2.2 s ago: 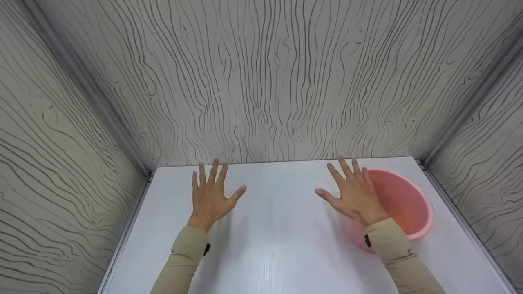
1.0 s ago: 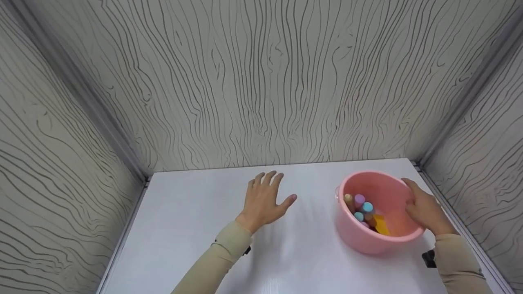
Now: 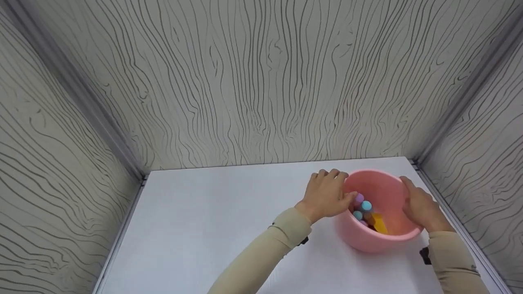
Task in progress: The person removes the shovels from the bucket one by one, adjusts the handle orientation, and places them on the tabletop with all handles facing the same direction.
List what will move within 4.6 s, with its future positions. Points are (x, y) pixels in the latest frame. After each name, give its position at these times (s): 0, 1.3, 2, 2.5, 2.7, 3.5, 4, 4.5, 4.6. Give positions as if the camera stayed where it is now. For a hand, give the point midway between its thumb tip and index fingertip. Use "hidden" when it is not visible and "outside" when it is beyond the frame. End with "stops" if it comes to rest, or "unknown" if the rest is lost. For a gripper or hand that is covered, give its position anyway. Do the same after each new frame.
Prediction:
yellow shovel with wooden handle: (374, 220) (374, 220) (374, 220) (380, 225) (382, 224) (384, 217) (386, 212) (372, 196) (370, 195)
left hand: (358, 193) (399, 227) (382, 229) (372, 226) (373, 226) unknown

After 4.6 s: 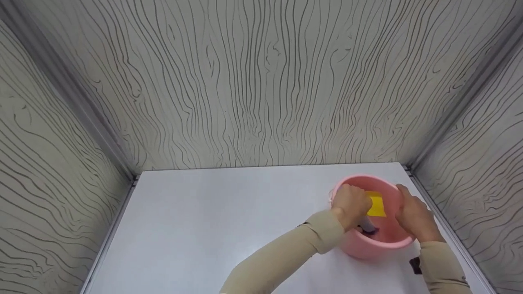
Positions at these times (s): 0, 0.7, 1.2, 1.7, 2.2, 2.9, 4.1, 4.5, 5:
yellow shovel with wooden handle: (368, 204) (361, 204) (351, 196) (336, 190) (321, 186) (308, 194) (300, 220) (299, 227) (301, 228)
left hand: (360, 218) (365, 221) (354, 210) (340, 205) (326, 198) (316, 204) (309, 228) (310, 236) (311, 237)

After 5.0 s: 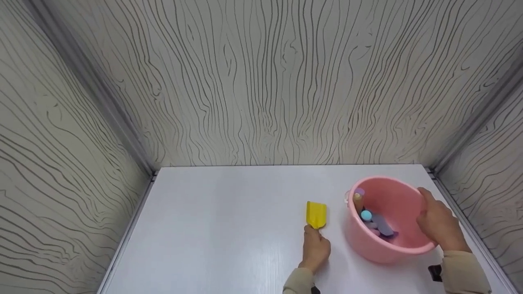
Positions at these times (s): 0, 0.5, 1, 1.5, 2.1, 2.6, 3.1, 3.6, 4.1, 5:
left hand: (326, 238) (324, 238) (325, 241) (327, 244) (332, 242) (332, 243) (328, 227) (341, 205) (364, 192) (390, 233)

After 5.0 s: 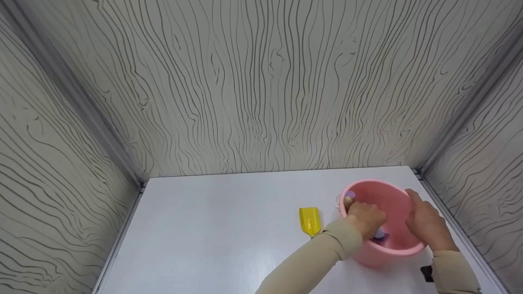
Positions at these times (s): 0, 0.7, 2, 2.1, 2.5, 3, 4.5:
light blue plastic shovel: (378, 233) (378, 233) hidden hidden (388, 233) hidden (374, 198)
left hand: (382, 235) (377, 237) (375, 234) (376, 234) (380, 236) (382, 240) (381, 215)

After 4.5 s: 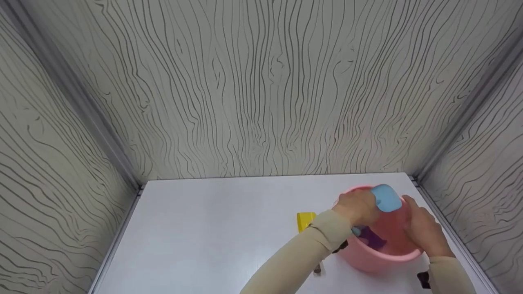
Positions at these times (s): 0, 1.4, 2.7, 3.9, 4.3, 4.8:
light blue plastic shovel: (370, 202) (313, 196) (287, 212) (283, 234) (284, 237) (285, 239)
left hand: (378, 221) (321, 204) (297, 220) (291, 243) (292, 245) (294, 249)

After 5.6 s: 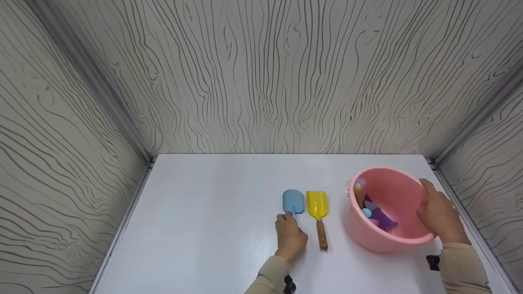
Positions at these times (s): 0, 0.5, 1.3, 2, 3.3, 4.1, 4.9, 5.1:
left hand: (302, 228) (302, 224) (328, 195) (384, 197) (399, 229) (395, 229) (394, 229) (389, 229)

